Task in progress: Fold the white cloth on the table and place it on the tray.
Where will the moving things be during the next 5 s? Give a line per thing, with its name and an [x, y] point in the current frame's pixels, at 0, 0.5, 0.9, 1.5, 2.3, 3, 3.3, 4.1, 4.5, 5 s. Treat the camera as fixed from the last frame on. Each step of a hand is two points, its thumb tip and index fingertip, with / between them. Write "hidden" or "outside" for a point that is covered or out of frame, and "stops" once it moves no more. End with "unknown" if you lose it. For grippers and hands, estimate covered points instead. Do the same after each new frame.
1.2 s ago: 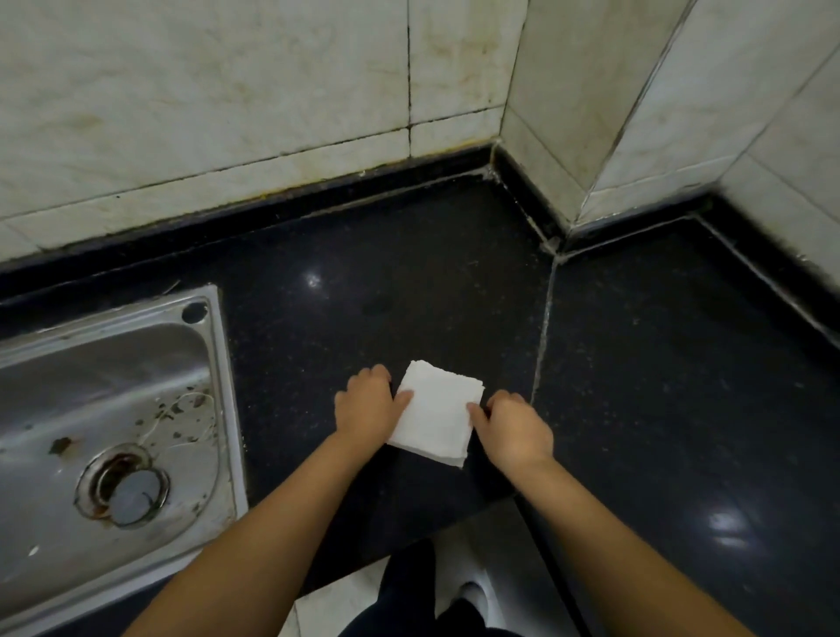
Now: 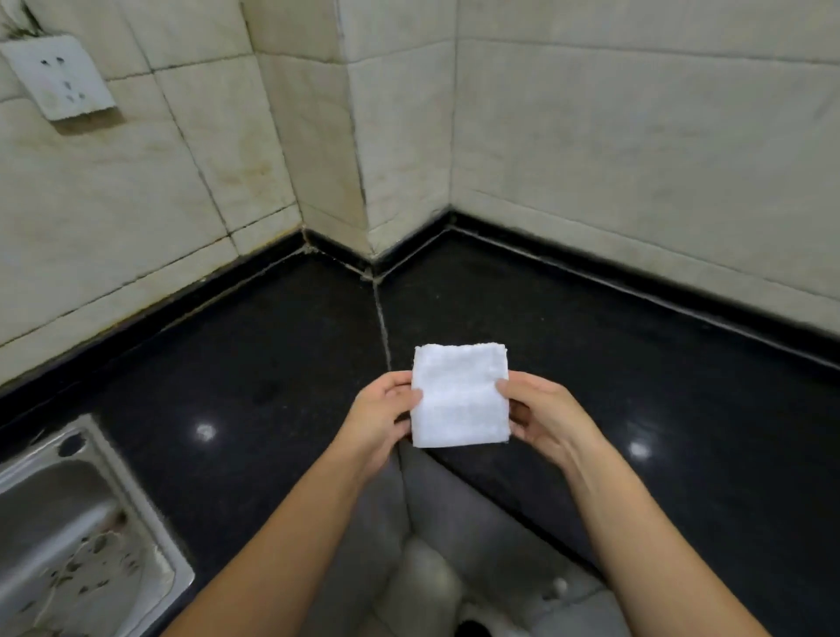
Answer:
folded white cloth: [461, 395] outside hidden hidden hidden hidden hidden hidden hidden hidden
left hand: [419, 396]/[425, 381] outside unknown
right hand: [495, 385]/[484, 377] outside unknown

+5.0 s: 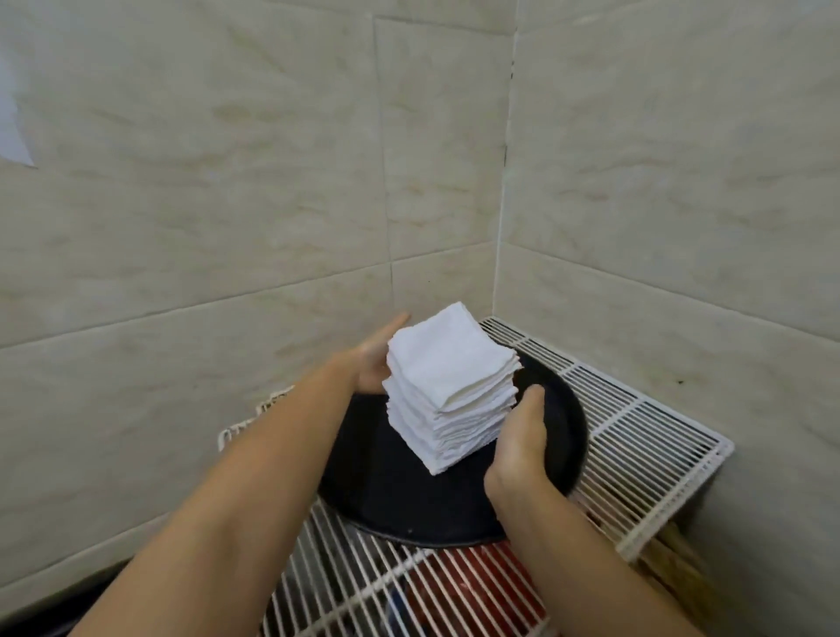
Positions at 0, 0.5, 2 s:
left hand: [417, 317]/[445, 351] [427, 344]/[437, 378] [422, 333]/[435, 353]
right hand: [529, 381]/[516, 386] [504, 381]/[527, 387] [448, 318]/[418, 351]

